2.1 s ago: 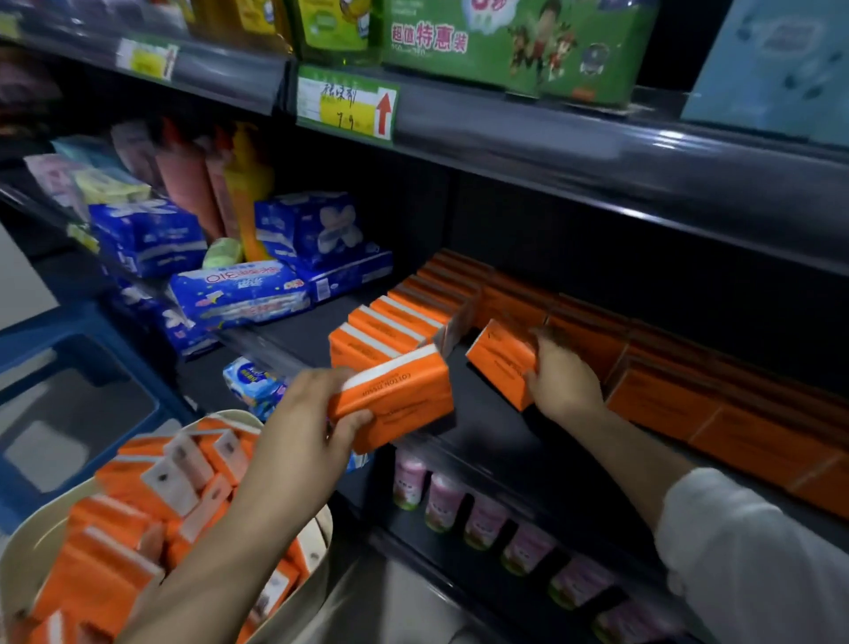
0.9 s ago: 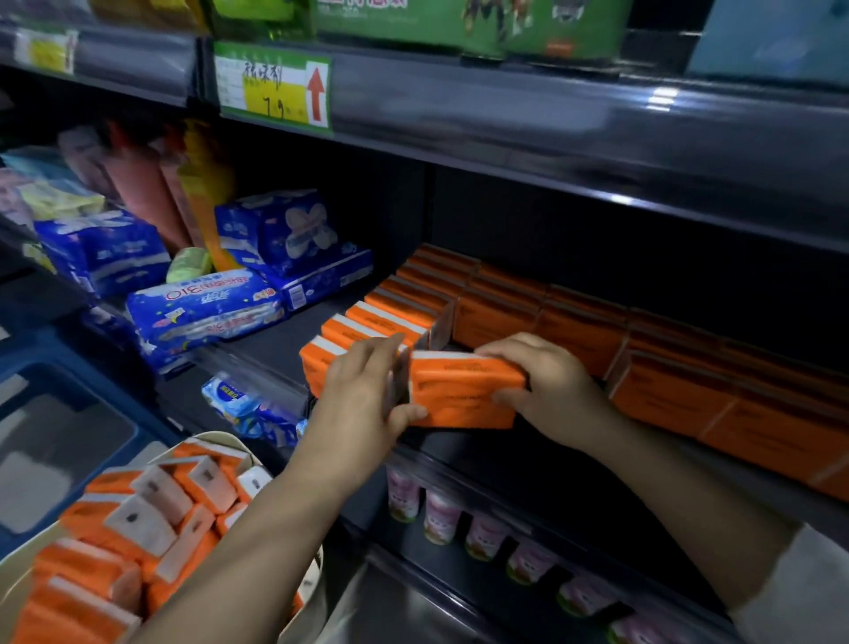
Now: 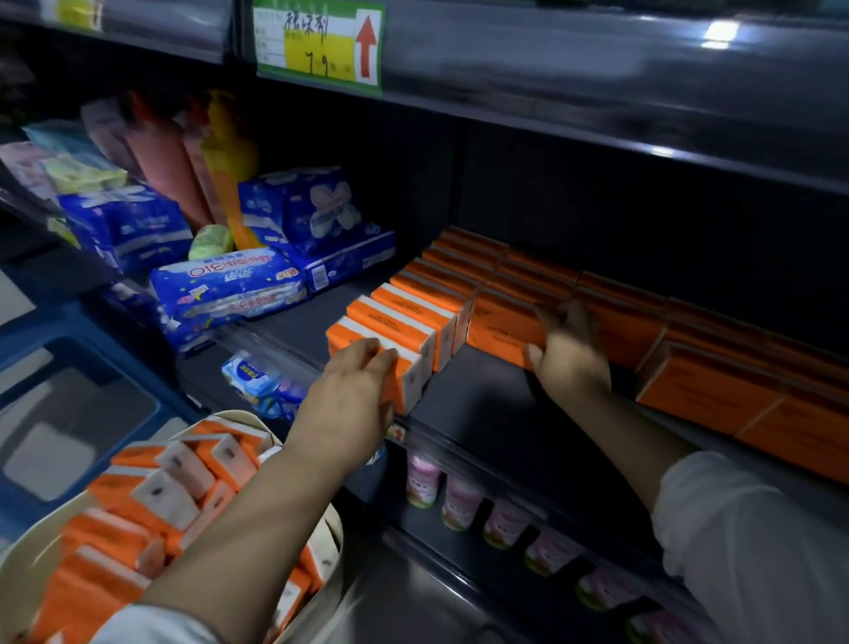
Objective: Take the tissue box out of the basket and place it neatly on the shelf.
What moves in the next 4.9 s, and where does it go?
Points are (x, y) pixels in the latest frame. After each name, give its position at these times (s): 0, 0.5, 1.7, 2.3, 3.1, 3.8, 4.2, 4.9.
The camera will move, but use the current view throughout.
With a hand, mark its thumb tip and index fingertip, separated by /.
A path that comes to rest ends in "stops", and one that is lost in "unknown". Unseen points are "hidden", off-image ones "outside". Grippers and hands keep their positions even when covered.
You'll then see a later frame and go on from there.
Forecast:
orange tissue pack: hidden hidden (161, 641) (212, 582) (480, 415) (488, 355) stops
orange tissue pack: hidden hidden (102, 594) (78, 571) (320, 536) (361, 515) (369, 524) (500, 387)
left hand: (388, 400)/(392, 345) (193, 608)/(198, 549) (63, 611)/(84, 540) (110, 590)/(111, 559) (300, 538)/(288, 506) (348, 521)/(349, 475) (353, 544)/(358, 484) (304, 546)/(319, 495)
right hand: (530, 342)/(538, 298) (448, 484)/(445, 440) (213, 604)/(223, 560) (254, 552)/(262, 520) (509, 411)/(509, 373) (509, 354)/(516, 315) (380, 535)/(365, 449) (524, 397)/(538, 362)

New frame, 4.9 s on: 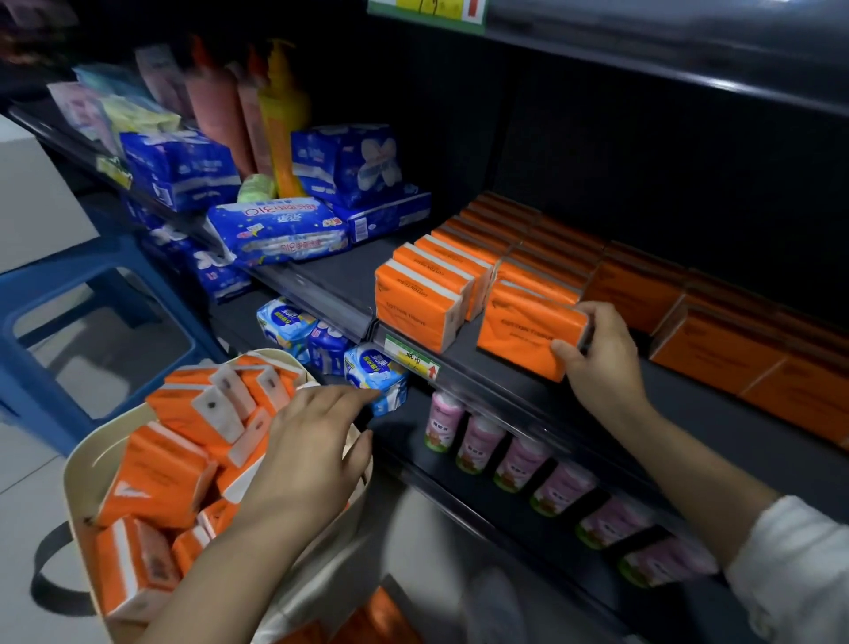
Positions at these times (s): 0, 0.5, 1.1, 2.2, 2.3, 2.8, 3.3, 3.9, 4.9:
orange tissue pack: (531, 332) (512, 316) stops
orange tissue pack: (192, 414) (192, 414) (192, 414) (147, 426) (102, 459) (6, 451) (97, 436) (349, 444) (432, 388)
orange tissue pack: hidden hidden hidden hidden hidden (176, 479) (244, 452) (469, 424) (500, 326)
left hand: (363, 438)/(374, 402) (345, 437)/(357, 402) (172, 479)/(168, 437) (21, 447)/outside (4, 447)/(3, 445) outside (25, 433)/outside (322, 437)/(291, 409) (412, 364)/(396, 345)
right hand: (556, 336)/(571, 307) (536, 327)/(558, 297) (309, 442)/(315, 403) (159, 418)/(150, 390) (115, 441)/(90, 416) (177, 483)/(188, 443) (244, 457)/(250, 433) (494, 429)/(491, 384) (518, 315)/(528, 285)

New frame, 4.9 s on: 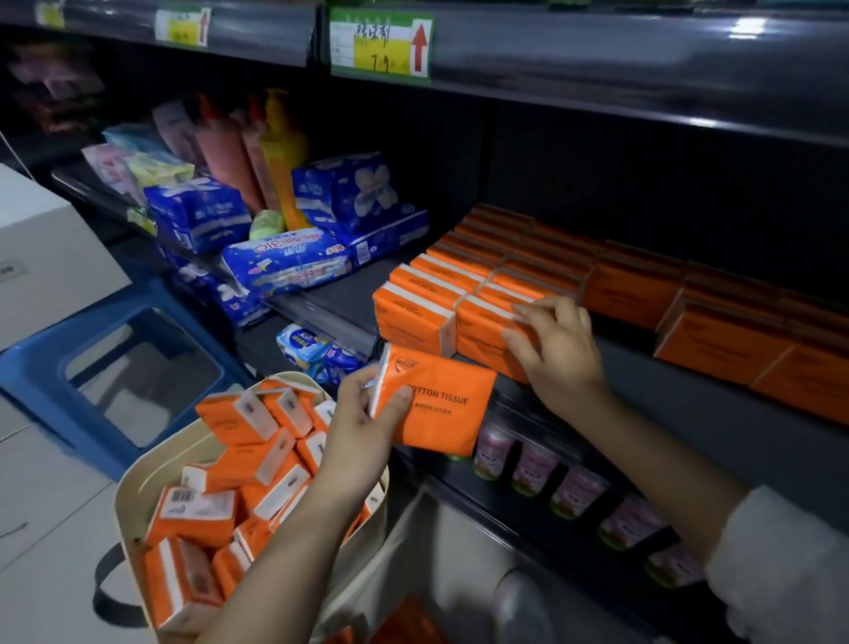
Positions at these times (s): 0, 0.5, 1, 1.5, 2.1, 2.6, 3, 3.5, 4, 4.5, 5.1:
orange tissue pack: (435, 401) (495, 361) (482, 349) (480, 353) (487, 362) stops
orange tissue pack: (494, 337) (495, 315) (495, 315) (495, 315) (495, 315) hidden hidden hidden hidden hidden hidden
orange tissue pack: (236, 416) (236, 416) (236, 416) (236, 416) (236, 416) (236, 416) (228, 419) (104, 458) (79, 483) (84, 467) (316, 476)
orange tissue pack: (252, 462) (252, 462) (252, 462) (252, 462) (252, 462) (252, 462) (252, 462) (252, 462) (240, 464) (226, 479) (436, 448)
left hand: (404, 383)/(390, 365) (429, 343)/(420, 307) (441, 323)/(437, 297) (417, 351)/(412, 305) (215, 540)/(215, 508) (128, 537)/(125, 514) (140, 496)/(124, 469) (72, 466)/(75, 460) (44, 482)/(35, 496) (44, 473)/(5, 485) (275, 478)/(273, 480)
right hand: (505, 327)/(515, 297) (514, 369)/(504, 318) (503, 373)/(493, 330) (501, 377)/(493, 330) (360, 489)/(359, 445) (267, 460)/(275, 424) (234, 410)/(242, 381) (152, 428)/(139, 423) (260, 469)/(271, 425) (250, 489)/(255, 457) (455, 450)/(467, 420)

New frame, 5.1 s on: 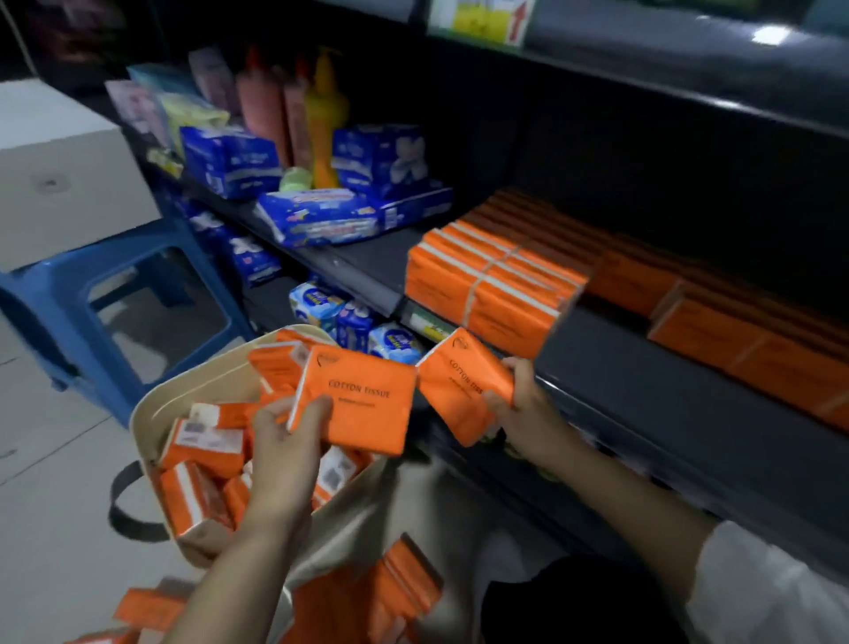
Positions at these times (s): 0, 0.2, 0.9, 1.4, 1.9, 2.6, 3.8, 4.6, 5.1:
orange tissue pack: (356, 398) (433, 408) (559, 292) (537, 286) (536, 290) (617, 321) (610, 296) hidden hidden
orange tissue pack: (464, 385) (543, 388) (635, 345) (626, 297) (622, 285) (651, 268) hidden hidden hidden
left hand: (329, 389)/(317, 397) (410, 409)/(392, 401) (540, 274)/(537, 257) (522, 264)/(515, 263) (521, 265)/(506, 260) (561, 304)/(530, 278) (506, 298)/(500, 277) (168, 425)/(168, 406) (113, 424)/(105, 408)
right hand: (480, 388)/(491, 365) (572, 386)/(572, 365) (644, 343)/(643, 311) (643, 283)/(625, 265) (640, 268)/(627, 256) (632, 311)/(629, 280) (628, 296)/(635, 269) (326, 421)/(327, 399) (168, 503)/(196, 470)

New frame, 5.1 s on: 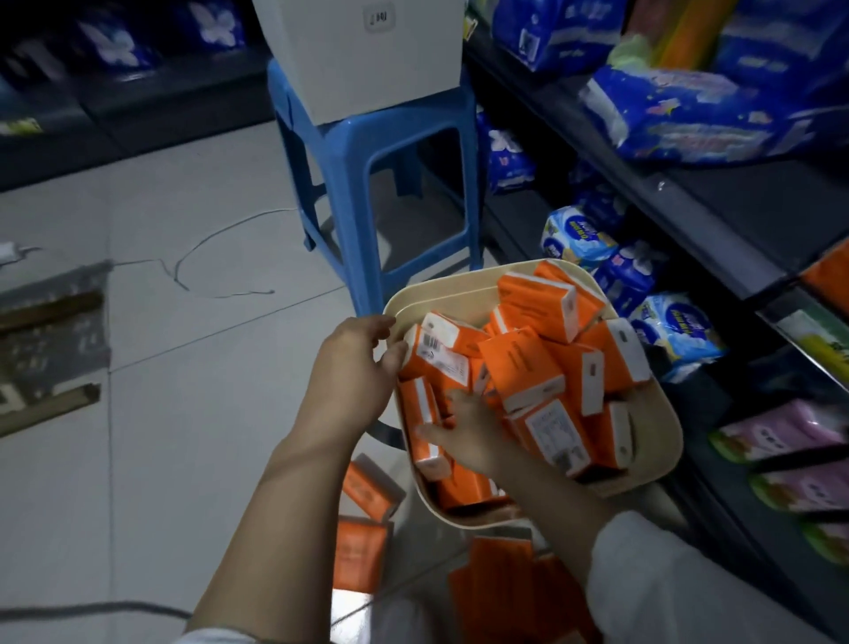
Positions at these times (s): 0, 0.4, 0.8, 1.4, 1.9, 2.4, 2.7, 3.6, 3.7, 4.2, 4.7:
orange tissue pack: (424, 425) (443, 424) (462, 386) (429, 359) (441, 358) (507, 342) (675, 437) outside outside outside outside
orange tissue pack: (521, 369) (521, 369) (521, 369) (516, 367) (511, 365) (620, 365) (833, 453) outside outside outside outside
left hand: (400, 333)/(391, 308) (424, 353)/(420, 313) (451, 398)/(449, 334) (437, 350)/(397, 316) (452, 351)/(411, 311) (514, 348)/(482, 313) (704, 470)/(696, 376) outside outside outside outside
right hand: (412, 424)/(434, 394) (461, 447)/(458, 433) (503, 383)/(484, 357) (512, 400)/(518, 355) (518, 383)/(530, 355) (641, 389)/(649, 345) outside outside outside outside outside

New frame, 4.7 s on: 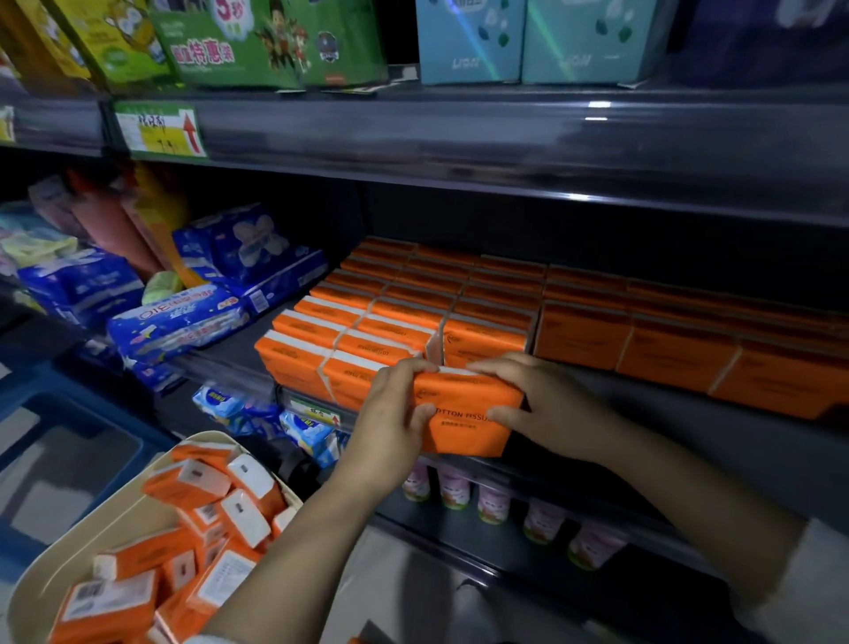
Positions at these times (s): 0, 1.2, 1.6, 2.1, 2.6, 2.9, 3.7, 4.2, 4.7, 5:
orange tissue pack: (464, 413) (471, 362) (479, 363) stops
orange tissue pack: (218, 601) (218, 601) (218, 601) (218, 601) (214, 598) (238, 595) (73, 584) (88, 575) (101, 560) (165, 551)
orange tissue pack: (247, 484) (247, 484) (247, 484) (247, 484) (247, 484) (247, 484) (242, 483) (263, 482) (260, 463) (260, 481)
left hand: (434, 403)/(439, 363) (351, 437)/(356, 387) (185, 588)/(184, 542) outside/(48, 635) (76, 626)/(72, 600) (88, 615)/(84, 585) (68, 601)/(25, 581) (83, 592)/(47, 575) (105, 571)/(75, 563) (165, 556)/(162, 551)
right hand: (480, 413)/(461, 361) (489, 377)/(484, 334) (379, 508)/(361, 471) (234, 548)/(237, 515) (194, 572)/(184, 554) (220, 580)/(211, 563) (211, 488)/(235, 452) (261, 490)/(275, 477) (274, 461)/(269, 460) (286, 481)/(269, 482)

